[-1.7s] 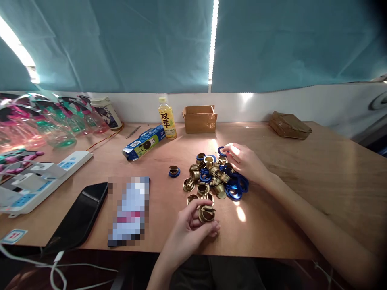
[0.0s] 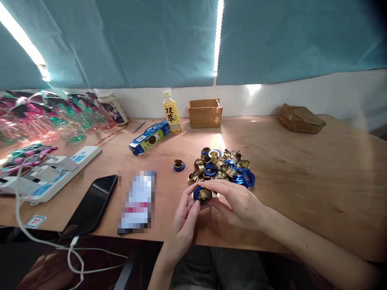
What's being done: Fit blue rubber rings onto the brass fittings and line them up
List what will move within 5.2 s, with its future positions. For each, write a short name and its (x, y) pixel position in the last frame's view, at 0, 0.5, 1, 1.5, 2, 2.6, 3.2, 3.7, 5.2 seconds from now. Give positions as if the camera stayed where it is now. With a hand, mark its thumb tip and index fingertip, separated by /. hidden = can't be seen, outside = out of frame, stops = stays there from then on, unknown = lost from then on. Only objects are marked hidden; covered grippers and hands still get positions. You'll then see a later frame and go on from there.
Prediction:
brass fitting: (204, 195) (202, 197) (205, 202) (207, 207) (207, 203) (207, 197) (207, 198) (207, 198) (204, 197)
blue rubber ring: (202, 194) (201, 196) (204, 199) (207, 205) (207, 202) (207, 198) (207, 198) (207, 198) (203, 191)
left hand: (198, 200)/(200, 182) (196, 195)/(200, 187) (197, 196)/(203, 196) (200, 200)/(205, 202) (202, 196)/(206, 199) (202, 199)/(203, 186) (205, 202)/(205, 188) (203, 200)/(206, 187) (203, 194)/(205, 191)
right hand: (212, 202)/(203, 186) (219, 199)/(199, 188) (212, 193)/(205, 189) (212, 199)/(217, 211) (210, 196)/(209, 204) (210, 194)/(206, 190) (210, 201)/(207, 186) (210, 201)/(210, 186) (208, 192)/(208, 195)

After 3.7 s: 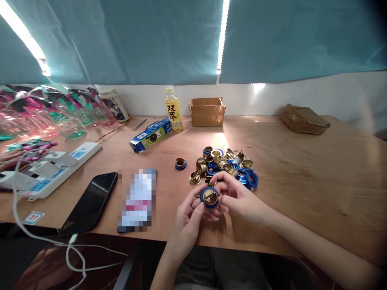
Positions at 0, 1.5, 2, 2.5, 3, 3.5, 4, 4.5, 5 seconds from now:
brass fitting: (210, 197) (206, 196) (208, 197) (206, 201) (207, 203) (212, 213) (207, 204) (204, 204) (207, 207)
blue rubber ring: (210, 197) (206, 191) (207, 190) (203, 196) (207, 203) (212, 213) (207, 204) (204, 204) (207, 207)
left hand: (206, 200)/(209, 186) (205, 194)/(207, 190) (207, 193)/(208, 193) (204, 198)/(208, 189) (216, 213)/(208, 194) (221, 227)/(212, 206) (216, 216)/(208, 196) (213, 212)/(203, 197) (216, 217)/(209, 201)
right hand: (212, 200)/(213, 185) (210, 192)/(210, 195) (216, 191)/(209, 191) (215, 197)/(204, 192) (229, 179)/(223, 174) (227, 174)/(227, 175) (230, 170)/(228, 173) (251, 155)/(248, 155) (249, 150)/(246, 149)

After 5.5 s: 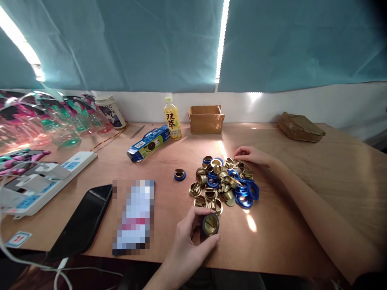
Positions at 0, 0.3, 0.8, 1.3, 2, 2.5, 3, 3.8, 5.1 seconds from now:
brass fitting: (210, 225) (210, 226) (210, 229) (210, 228) (207, 223) (202, 220) (194, 224) hidden (174, 166)
blue rubber ring: (210, 225) (210, 225) (210, 227) (210, 227) (207, 222) (202, 220) (194, 222) hidden (174, 169)
small metal pin: hidden hidden hidden hidden (244, 147) (209, 202) (217, 190) (251, 154) hidden
left hand: (217, 236)/(212, 217) (217, 236)/(213, 217) (218, 237)/(213, 218) (218, 236)/(213, 218) (218, 233)/(208, 213) (215, 230)/(200, 207) (190, 210)/(201, 211) (183, 158)/(178, 154) (201, 166)/(198, 164)
right hand: (235, 158)/(235, 158) (235, 160)/(240, 161) (235, 159)/(237, 157) (232, 158)/(235, 158) (244, 149)/(249, 150) (212, 206)/(215, 207) (217, 194)/(222, 196) (251, 153)/(254, 160) (225, 167)/(226, 160)

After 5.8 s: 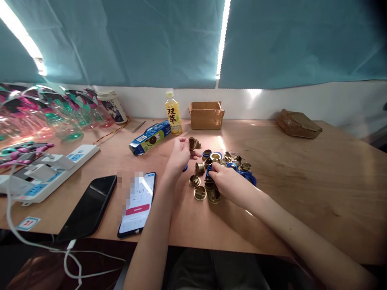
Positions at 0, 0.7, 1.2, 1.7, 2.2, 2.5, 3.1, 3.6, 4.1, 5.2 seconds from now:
brass fitting: (194, 144) (197, 149) (213, 155) (215, 153) (218, 153) (220, 154) (221, 155) (219, 154) (223, 149) (226, 154)
blue rubber ring: (210, 168) (213, 162) (219, 152) (218, 152) (219, 153) (218, 153) (218, 153) (217, 154) (222, 150) (223, 155)
left hand: (188, 139)/(189, 140) (203, 143)/(198, 144) (213, 153)/(217, 141) (219, 154)/(223, 149) (215, 144)/(223, 145) (217, 146)/(225, 144) (221, 152)/(230, 150) (215, 152)/(216, 164) (220, 148)/(229, 161) (224, 162)/(224, 169)
right hand: (218, 178)/(213, 182) (217, 162)/(216, 166) (223, 152)/(222, 156) (222, 159)/(216, 158) (219, 162)/(221, 161) (218, 162)/(224, 154) (220, 162)/(223, 155) (222, 161)/(223, 155) (226, 147)/(228, 156) (228, 154)/(227, 161)

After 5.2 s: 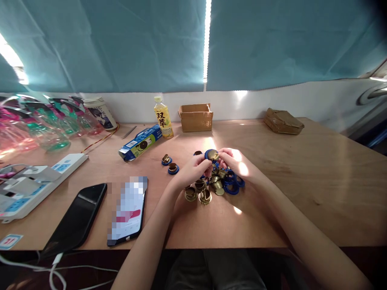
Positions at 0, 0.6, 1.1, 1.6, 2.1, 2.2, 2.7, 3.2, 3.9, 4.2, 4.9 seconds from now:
left hand: (212, 163)/(212, 170) (211, 164)/(210, 171) (211, 165)/(209, 172) (208, 153)/(210, 162) (208, 152)/(209, 159) (207, 150)/(210, 156) (215, 156)/(212, 144) (217, 163)/(209, 149) (220, 165)/(216, 152) (214, 163)/(217, 151) (213, 160)/(214, 147)
right hand: (216, 154)/(216, 162) (219, 157)/(219, 165) (217, 159)/(221, 167) (216, 157)/(218, 164) (216, 153)/(214, 156) (215, 152)/(213, 153) (214, 156)/(211, 153) (222, 147)/(224, 139) (221, 149)/(222, 154) (221, 147)/(218, 155) (219, 148)/(217, 149)

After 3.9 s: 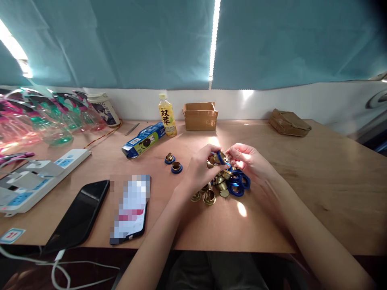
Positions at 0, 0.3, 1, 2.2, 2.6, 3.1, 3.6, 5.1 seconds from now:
left hand: (226, 166)/(223, 152) (220, 163)/(223, 151) (219, 160)/(221, 147) (224, 161)/(224, 149) (224, 160)/(226, 150) (222, 161)/(226, 150) (221, 160)/(224, 151) (226, 161)/(226, 149)

